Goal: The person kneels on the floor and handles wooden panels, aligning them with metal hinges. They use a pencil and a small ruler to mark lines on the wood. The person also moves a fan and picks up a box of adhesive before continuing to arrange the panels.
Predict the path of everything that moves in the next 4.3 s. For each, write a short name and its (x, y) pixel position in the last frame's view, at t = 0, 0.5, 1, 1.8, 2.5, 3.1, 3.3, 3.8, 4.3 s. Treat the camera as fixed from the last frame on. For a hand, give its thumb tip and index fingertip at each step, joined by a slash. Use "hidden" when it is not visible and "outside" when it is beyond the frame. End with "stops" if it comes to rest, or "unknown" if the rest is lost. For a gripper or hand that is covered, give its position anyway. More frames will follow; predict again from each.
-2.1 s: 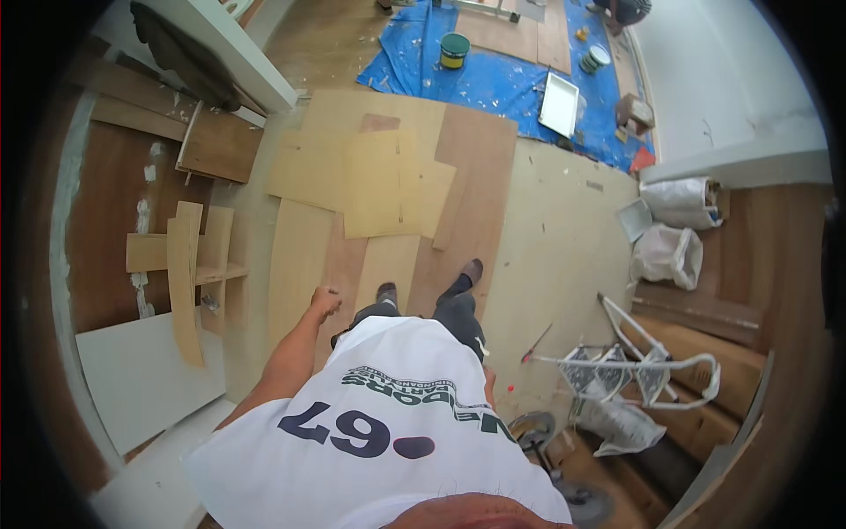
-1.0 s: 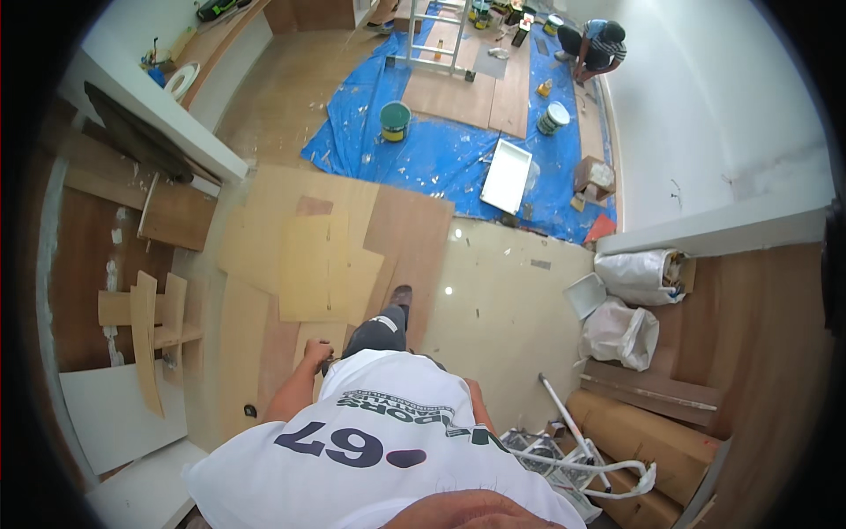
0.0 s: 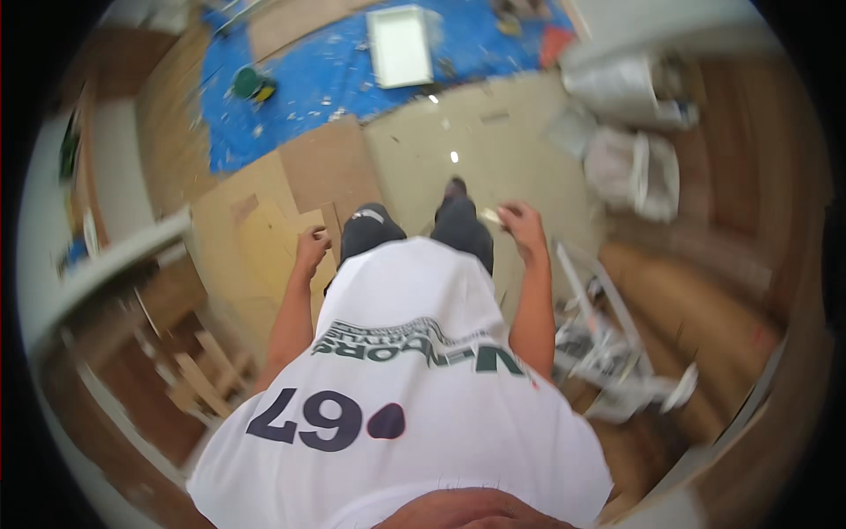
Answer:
left hand: (327, 239)/(326, 229) (388, 305)/(385, 302) (459, 297)/(462, 295) (470, 340)/(472, 336) (391, 391)/(391, 389) (327, 420)/(329, 419) (289, 422)/(295, 422) (209, 384)/(208, 381) (163, 333)/(158, 331)
right hand: (501, 209)/(499, 206) (534, 204)/(542, 197) (451, 95)/(449, 89) (397, 227)/(400, 218) (363, 293)/(364, 281) (283, 313)/(279, 303) (303, 344)/(306, 333) (264, 348)/(268, 339) (231, 349)/(236, 340)

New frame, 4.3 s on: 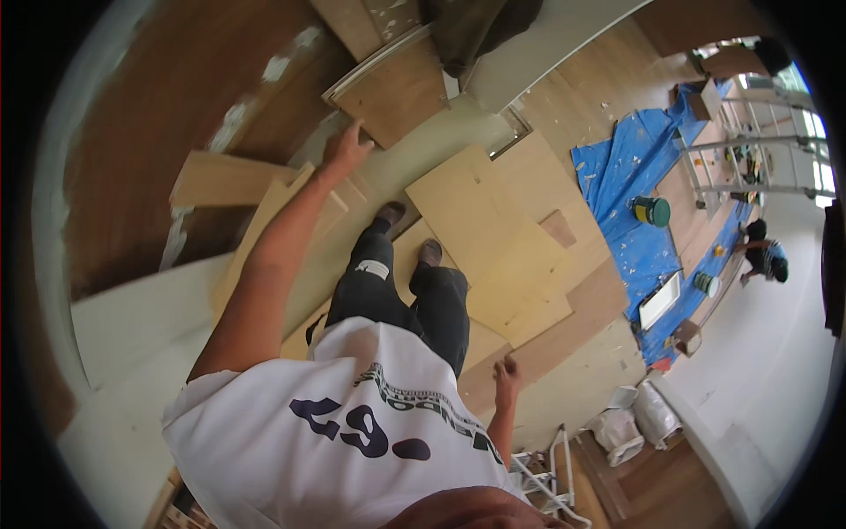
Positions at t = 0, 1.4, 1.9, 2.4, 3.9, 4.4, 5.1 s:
light plywood cabinet door with hinges: (394, 93) (397, 108) (380, 132) (411, 203) (443, 336) (489, 365) (499, 403)
white laminate sheets: hidden hidden (351, 95) (367, 166) (453, 264) (501, 302) (479, 362)
left hand: (370, 143)/(359, 120) (387, 102)/(377, 99) (374, 115)/(365, 107) (408, 200)/(383, 186) (448, 348)/(427, 331) (498, 390)/(481, 375) (502, 425)/(483, 419)
right hand: (499, 364)/(504, 358) (389, 405)/(389, 407) (366, 396)/(365, 396) (328, 393)/(329, 391) (362, 471)/(360, 465) (374, 484)/(371, 479) (511, 493)/(510, 488)

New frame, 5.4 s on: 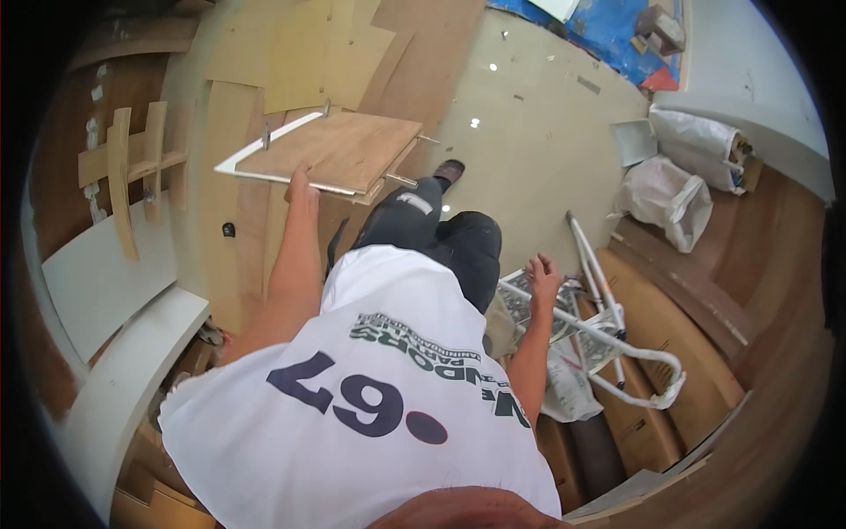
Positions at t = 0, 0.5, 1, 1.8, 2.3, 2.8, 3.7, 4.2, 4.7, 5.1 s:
light plywood cabinet door with hinges: (337, 149) (365, 179) (405, 214) (397, 203) (398, 190) (384, 186) stops
white laminate sheets: (258, 149) (280, 195) (320, 221) (323, 206) (329, 235) (332, 191) stops
left hand: (308, 162)/(304, 175) (346, 202)/(343, 207) (396, 249)/(397, 251) (393, 253)/(388, 248) (387, 251)/(381, 248) (388, 268)/(382, 275) (386, 220)/(373, 225) stops
right hand: (532, 260)/(533, 256) (454, 151)/(458, 163) (440, 190)/(450, 197) (433, 198)/(435, 200) (422, 207)/(429, 205) (405, 148)/(403, 144) (343, 150)/(345, 135) (325, 145)/(330, 128) (344, 226)/(332, 215) (336, 229)/(336, 211)

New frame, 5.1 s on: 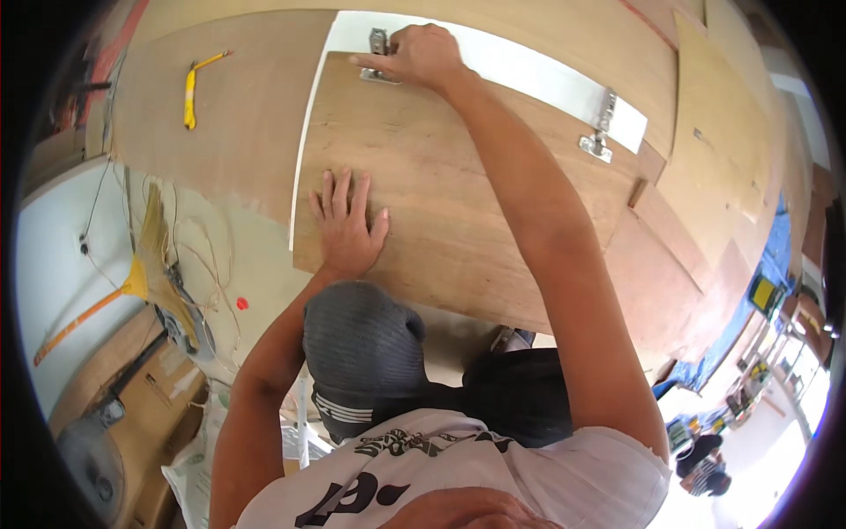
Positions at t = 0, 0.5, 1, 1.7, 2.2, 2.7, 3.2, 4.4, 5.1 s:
light plywood cabinet door with hinges: (456, 192) (456, 192) (469, 192) (486, 185) (501, 211) (663, 308) (667, 379) (673, 334) (673, 334)
white laminate sheets: (522, 66) (522, 66) (522, 66) (522, 66) (522, 66) (522, 66) (522, 66) (470, 213) (452, 217)
left hand: (380, 213)/(364, 177) (379, 206)/(358, 171) (354, 188)/(309, 162) (330, 159)/(289, 150) (290, 135)/(296, 139) (363, 100)/(350, 74) (386, 275)/(395, 230) (393, 271)/(390, 233) (386, 262)/(397, 239)
right hand: (355, 66)/(405, 65) (460, 92)/(476, 72) (576, 253)/(597, 241) (609, 249)/(615, 242) (609, 284)/(594, 266) (665, 400)/(671, 381) (636, 412)/(641, 403) (568, 277)/(574, 271) (592, 307)/(595, 279)

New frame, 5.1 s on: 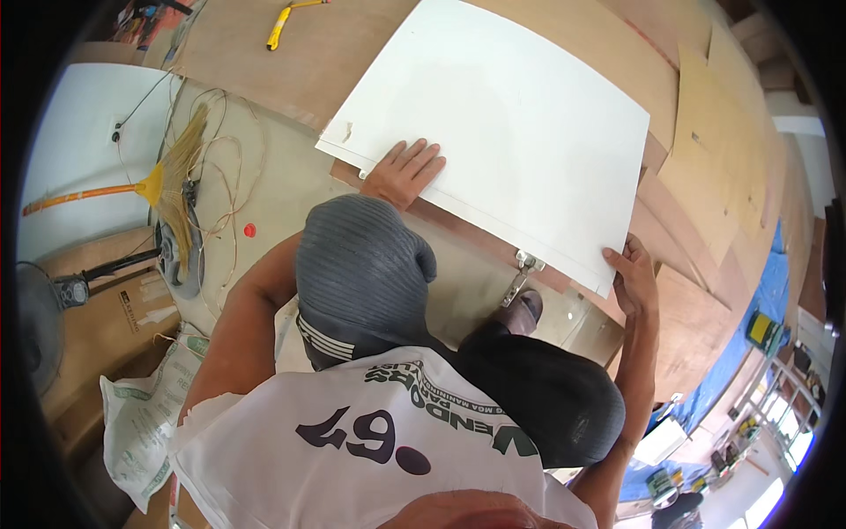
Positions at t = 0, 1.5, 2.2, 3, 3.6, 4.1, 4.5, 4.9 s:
white laminate sheets: (496, 132) (544, 85) outside stops
reddish plywood cabinet door with hinges: (476, 238) (476, 238) (476, 238) (505, 148) (511, 153) (513, 138) stops
left hand: (422, 181)/(439, 158) (428, 123)/(458, 108) (437, 25)/(441, 7) (409, 108)/(389, 91) (431, 97)/(400, 78) (444, 59)/(438, 36) (483, 64)/(486, 41) (467, 70)/(468, 50)
right hand: (608, 250)/(609, 233) (659, 191)/(655, 176) (640, 136)/(649, 133) (589, 232)/(596, 228) (604, 227)/(604, 234) (647, 195)/(650, 195) (634, 187)/(632, 185) (638, 192)/(637, 188)

